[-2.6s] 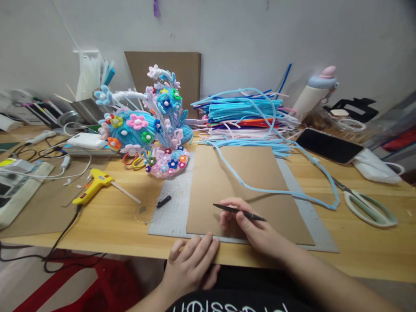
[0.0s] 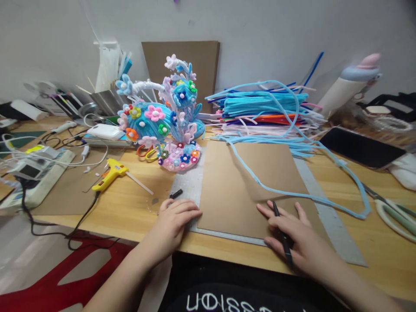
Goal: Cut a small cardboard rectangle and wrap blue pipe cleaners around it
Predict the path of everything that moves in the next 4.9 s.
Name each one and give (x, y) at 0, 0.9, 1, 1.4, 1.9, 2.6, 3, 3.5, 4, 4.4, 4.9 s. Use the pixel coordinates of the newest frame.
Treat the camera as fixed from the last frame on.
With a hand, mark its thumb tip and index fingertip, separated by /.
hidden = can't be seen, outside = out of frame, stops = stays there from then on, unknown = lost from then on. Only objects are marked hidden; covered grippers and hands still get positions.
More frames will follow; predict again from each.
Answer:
black pen: (281, 231) (304, 239) stops
left hand: (184, 218)/(204, 214) (203, 224)/(206, 215) (202, 223)/(206, 215) (203, 223)/(206, 215) (188, 223)/(205, 221) (197, 226)/(205, 225) (201, 229)/(204, 226) (206, 228)/(205, 228) (213, 231)/(206, 229) (219, 232)/(211, 222) (226, 232)/(214, 220)
right hand: (268, 239)/(274, 239) (281, 243)/(290, 238) (281, 243)/(290, 238) (281, 244)/(291, 239) (281, 243)/(289, 236) (282, 243)/(288, 237) (282, 242)/(279, 219) (282, 241)/(281, 227) (283, 242)/(282, 230) (283, 241)/(279, 217) (283, 241)/(279, 218)

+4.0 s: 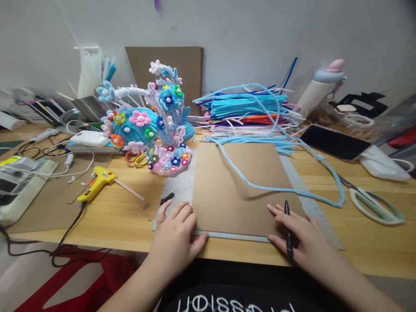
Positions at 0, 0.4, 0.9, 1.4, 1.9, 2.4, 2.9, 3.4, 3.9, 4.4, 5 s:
black pen: (288, 231) (288, 231) (288, 232) (288, 231) (276, 223) (249, 234) (246, 234) (246, 235) (255, 223) (253, 228) (250, 235)
black pen cap: (167, 198) (167, 198) (167, 198) (167, 198) (167, 198) (167, 198) (167, 198) (167, 198) (167, 198) (167, 199) (210, 234)
left hand: (205, 232)/(198, 231) (211, 232)/(203, 224) (218, 232)/(206, 221) (218, 233)/(223, 232) (210, 239)/(224, 230) (207, 238)/(221, 231) (207, 236)/(221, 231) (207, 237)/(221, 231) (204, 237)/(219, 232) (168, 199)/(164, 200) (209, 238)/(207, 236)
right hand: (272, 236)/(271, 225) (272, 235)/(267, 213) (272, 235)/(267, 214) (272, 235)/(267, 211) (261, 216)/(244, 205) (232, 234)/(235, 239) (229, 234)/(232, 239) (230, 234)/(233, 240) (235, 223)/(238, 230) unknown

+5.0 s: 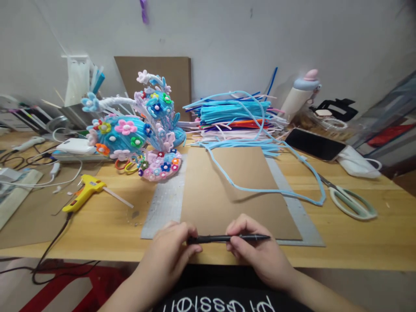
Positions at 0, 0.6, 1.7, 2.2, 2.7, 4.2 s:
black pen: (234, 238) (240, 245) (358, 174) outside (346, 135) (230, 133)
black pen cap: (197, 240) (212, 253) hidden hidden hidden hidden
left hand: (195, 244)/(194, 242) (217, 256)/(218, 269) (190, 218)/(196, 215) (170, 197)/(168, 183) (189, 204)/(183, 178) (191, 211)/(200, 197)
right hand: (231, 239)/(231, 239) (234, 253)/(233, 248) (324, 172)/(311, 171) (390, 141)/(380, 137) (336, 137)/(338, 134) (234, 133)/(224, 131)

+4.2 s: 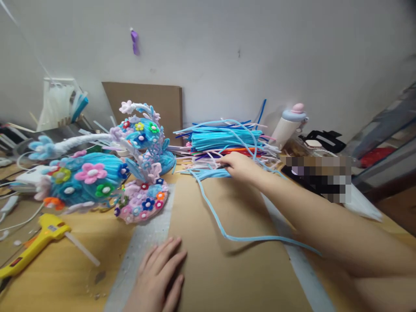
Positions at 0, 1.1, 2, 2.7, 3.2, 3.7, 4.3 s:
black pen: (223, 166) (216, 147) (216, 133) (233, 127) (236, 135) (257, 149) (250, 279)
long white strip: hidden hidden (187, 131) (172, 83) (183, 53) (213, 81) (219, 279)
left hand: (176, 274)/(187, 252) (170, 274)/(184, 253) (199, 268)/(212, 246) (201, 132)/(180, 115) (193, 68)/(194, 77) unknown
right hand: (227, 166)/(217, 163) (214, 149)/(216, 146) (215, 136)/(217, 135) (226, 128)/(226, 129) (231, 137)/(232, 134) (245, 149)/(240, 154) (220, 278)/(220, 251)

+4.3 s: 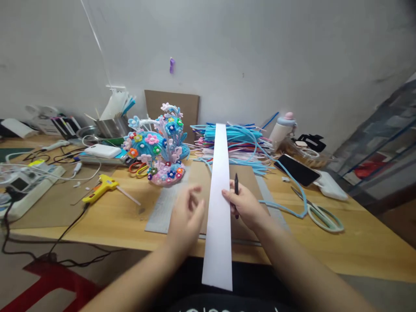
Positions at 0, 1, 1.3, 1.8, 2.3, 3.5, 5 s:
black pen: (237, 194) (223, 187) (221, 188) (220, 191) (217, 192) stops
long white strip: (220, 195) (214, 180) (212, 180) (211, 181) (210, 180) (210, 180) (212, 177)
left hand: (202, 197)/(202, 186) (210, 250)/(216, 245) (207, 247)/(211, 237) (209, 246)/(210, 237) (209, 243)/(209, 236) (208, 244)/(209, 236) (219, 221)/(219, 214)
right hand: (220, 189)/(221, 186) (216, 193)/(222, 175) (216, 191)/(218, 176) (217, 193)/(215, 181) (218, 193)/(209, 185) stops

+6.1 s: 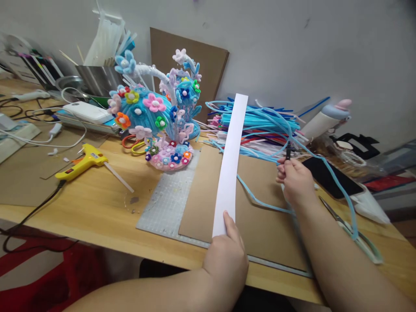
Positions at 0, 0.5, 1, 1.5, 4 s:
black pen: (288, 154) (310, 161) (275, 177) (227, 199) (221, 218)
left hand: (228, 246)/(233, 222) (229, 245)/(233, 223) (228, 246)/(234, 222) (238, 246)/(239, 222) (244, 260)/(243, 241)
right hand: (282, 159)/(279, 161) (303, 162)/(301, 165) unknown

